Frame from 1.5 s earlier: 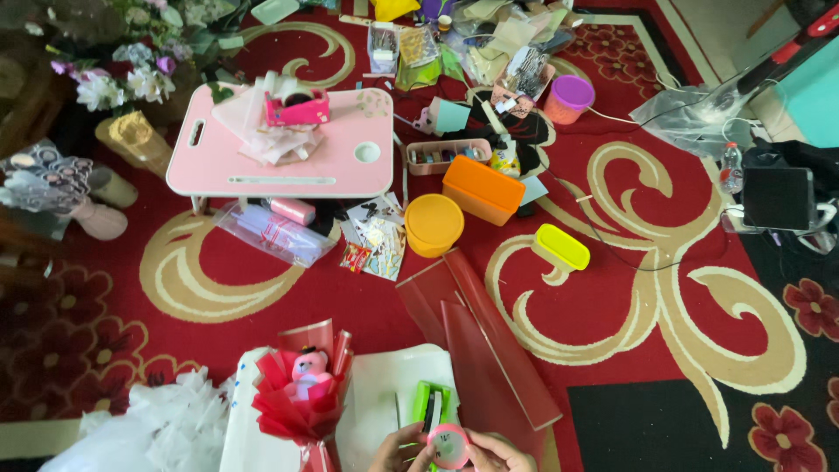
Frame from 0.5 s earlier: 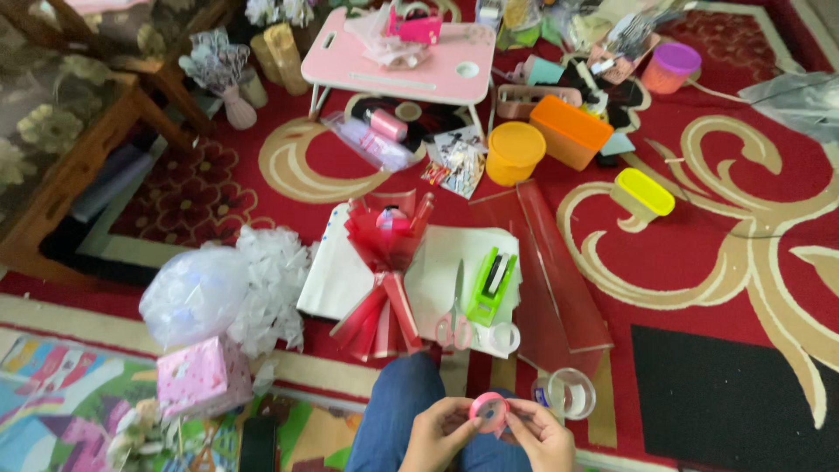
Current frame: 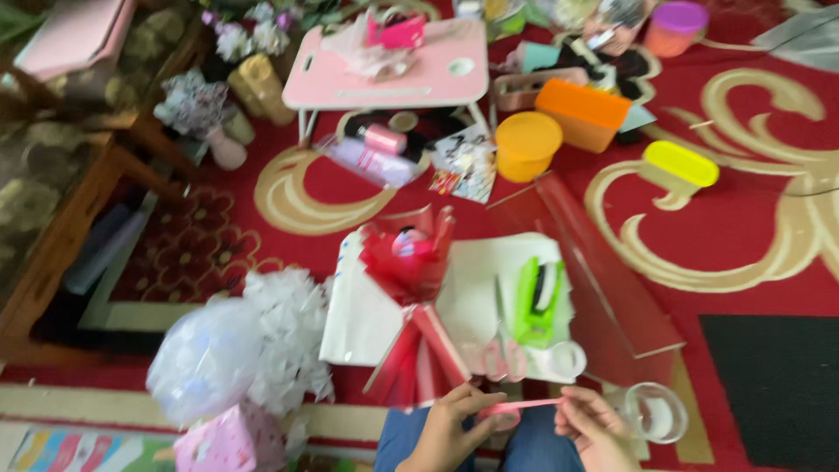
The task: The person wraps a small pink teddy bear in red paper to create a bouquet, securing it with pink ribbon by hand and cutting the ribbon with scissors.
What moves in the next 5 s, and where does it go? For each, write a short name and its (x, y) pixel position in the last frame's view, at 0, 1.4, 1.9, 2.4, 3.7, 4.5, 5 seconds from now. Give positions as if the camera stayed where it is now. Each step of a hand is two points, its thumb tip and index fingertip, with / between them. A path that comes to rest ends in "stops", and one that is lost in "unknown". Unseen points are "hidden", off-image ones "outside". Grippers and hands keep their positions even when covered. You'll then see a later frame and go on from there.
pink ribbon spool: (499, 416) (320, 390) (370, 421) (359, 432) (276, 427) (206, 420) (255, 392)
left hand: (504, 431)/(504, 406) (296, 408)/(293, 378) (352, 438)/(346, 416) (338, 443)/(337, 416) (246, 436)/(251, 417) (198, 415)/(201, 411) (259, 400)/(259, 375)
right hand: (567, 417)/(564, 401) (560, 363)/(567, 349) (411, 409)/(403, 411) (429, 420)/(426, 419) (471, 402)/(474, 410) (643, 422)/(637, 419) (710, 327)/(724, 340)

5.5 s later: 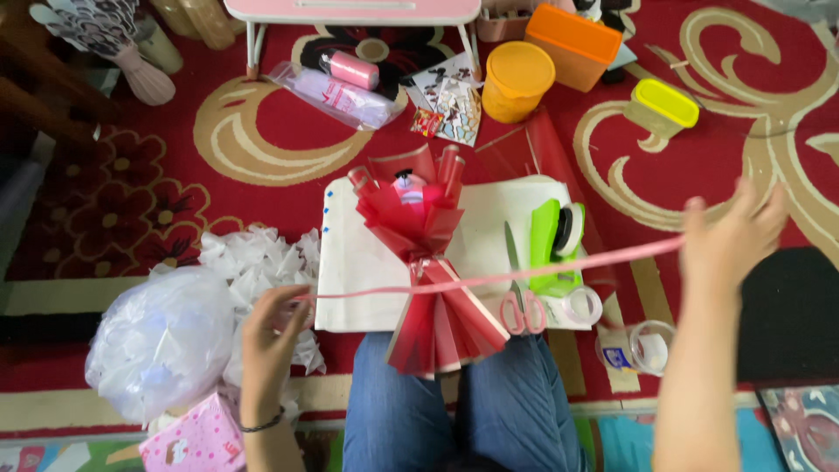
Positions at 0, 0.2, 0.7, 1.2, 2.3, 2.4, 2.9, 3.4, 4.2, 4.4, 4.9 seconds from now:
pink ribbon spool: (294, 311) (311, 298) (301, 286) (301, 295) (313, 292) (313, 291) (322, 270) hidden hidden hidden hidden
teddy bear bouquet in red paper: (419, 252) (419, 252) (419, 252) (419, 252) (421, 247) (417, 245) (410, 247) (413, 248) (379, 282) (381, 296) (367, 318)
left hand: (307, 314)/(310, 298) (324, 298)/(326, 285) (313, 290)/(317, 278) (310, 304)/(321, 289) (314, 305)/(330, 290) (316, 306)/(331, 290) (337, 278)/(335, 272) (330, 305)/(330, 287) (370, 330)/(366, 316) (365, 341)/(354, 323) (382, 356)/(369, 328)
right hand: (687, 206)/(726, 191) (483, 270)/(479, 262) (453, 255)/(453, 254) (457, 261)/(461, 264) (427, 261)/(445, 261) (422, 259)/(443, 260) (413, 259)/(432, 258) (416, 263)/(435, 257) (404, 312)/(416, 302) (404, 331)/(418, 305) (393, 344)/(404, 314)

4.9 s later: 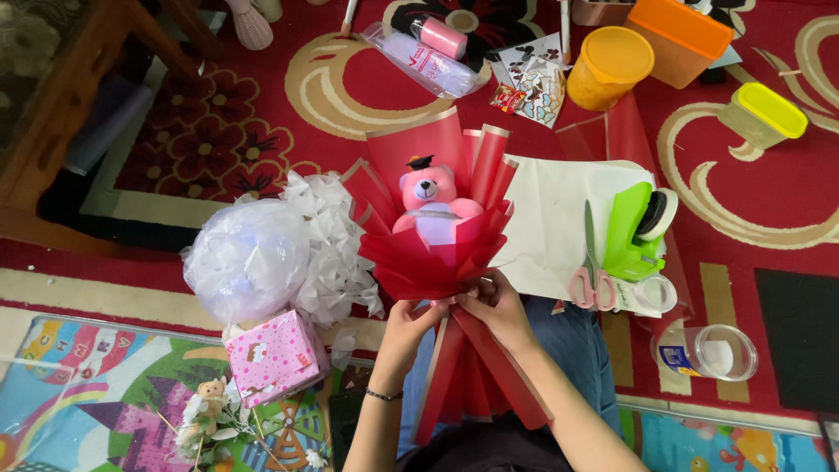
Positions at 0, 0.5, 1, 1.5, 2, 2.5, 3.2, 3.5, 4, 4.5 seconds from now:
teddy bear bouquet in red paper: (440, 275) (432, 277) (471, 287) (494, 275) (497, 276) (473, 287) (524, 254) (523, 256) (518, 260) (511, 259)
left hand: (454, 312)/(442, 286) (446, 309)/(436, 286) (469, 327)/(453, 305) (449, 313)/(451, 290) (460, 316)/(466, 297) (461, 317)/(451, 307) (388, 298)/(388, 300) (406, 280)/(393, 286) (402, 270)/(402, 276) (391, 286)/(387, 286)
right hand: (460, 306)/(471, 281) (498, 300)/(497, 288) (462, 323)/(469, 295) (484, 297)/(479, 296) (484, 294)/(488, 291) (462, 323)/(472, 309) (506, 267)/(530, 257) (508, 268)/(539, 257) stops

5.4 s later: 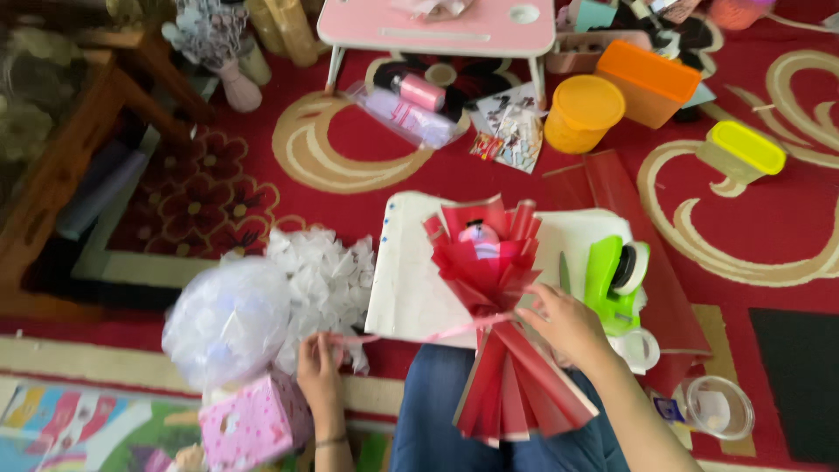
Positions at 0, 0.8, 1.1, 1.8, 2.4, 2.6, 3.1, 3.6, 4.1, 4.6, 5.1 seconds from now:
pink ribbon spool: (328, 351) (348, 405) (336, 375) (398, 353) (380, 315) (361, 295) (328, 361) (376, 299) (419, 296) (476, 369) (520, 389)
left hand: (323, 342)/(332, 342) (355, 402)/(360, 402) (333, 366)/(337, 359) (390, 343)/(390, 340) (405, 292)/(377, 286) (381, 319)/(385, 316) (330, 375)/(315, 344) (367, 299)/(370, 277) (409, 285)/(410, 275) (453, 381)/(455, 350) (514, 441)/(492, 359)
right hand: (515, 317)/(522, 300) (456, 353)/(444, 340) (456, 344)/(453, 339) (437, 348)/(435, 335) (381, 302)/(382, 303) (361, 290)/(367, 290) (330, 359)/(328, 353) (600, 415)/(598, 403) outside (487, 400)/(491, 361) (534, 409)/(527, 384)

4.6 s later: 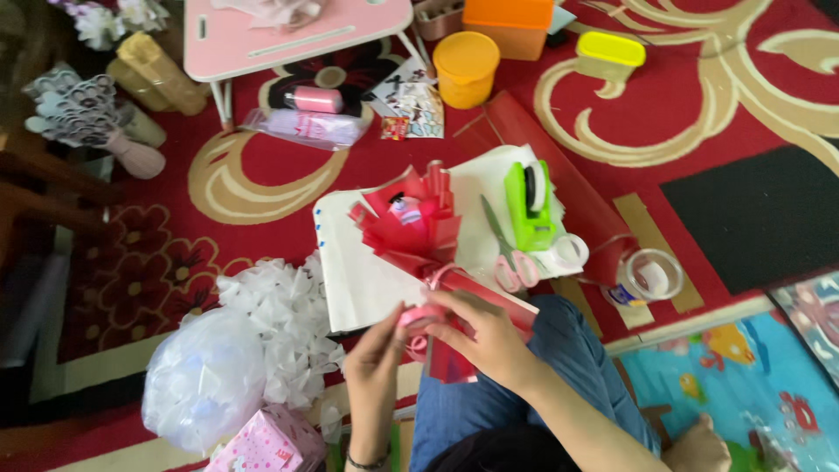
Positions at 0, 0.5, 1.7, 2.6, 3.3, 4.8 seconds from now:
pink ribbon spool: (419, 319) (463, 320) (478, 325) (385, 328) (442, 335) (458, 341)
left hand: (406, 337)/(401, 311) (463, 360)/(427, 303) (472, 328)/(472, 292) (369, 340)/(372, 313) (445, 351)/(439, 324) (455, 357)/(452, 337)
right hand: (433, 338)/(427, 306) (481, 331)/(466, 313) (495, 322)/(496, 299) (496, 337)/(476, 337) (450, 341)/(444, 333) (472, 346)/(456, 331)

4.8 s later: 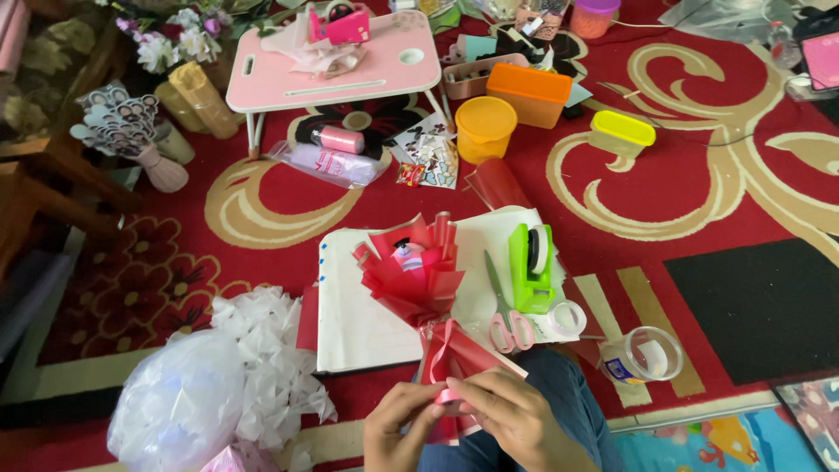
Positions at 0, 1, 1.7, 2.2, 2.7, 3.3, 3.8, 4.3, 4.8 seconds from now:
pink ribbon spool: (450, 397) (445, 381) (449, 395) (322, 389) (367, 395) (447, 384) (455, 392) (480, 378) (469, 377)
left hand: (445, 413)/(444, 391) (430, 397)/(438, 384) (439, 419)/(437, 393) (303, 403)/(308, 390) (356, 406)/(364, 394) (424, 403)/(429, 390) (447, 400)/(444, 376) (460, 403)/(447, 369) (456, 393)/(454, 382)
right hand: (464, 405)/(449, 386) (478, 405)/(471, 377) (484, 407)/(470, 389) (584, 369)/(575, 360) (555, 409)/(552, 354) (465, 408)/(459, 359) (475, 414)/(454, 372) (506, 391)/(494, 359) (498, 397)/(486, 358)

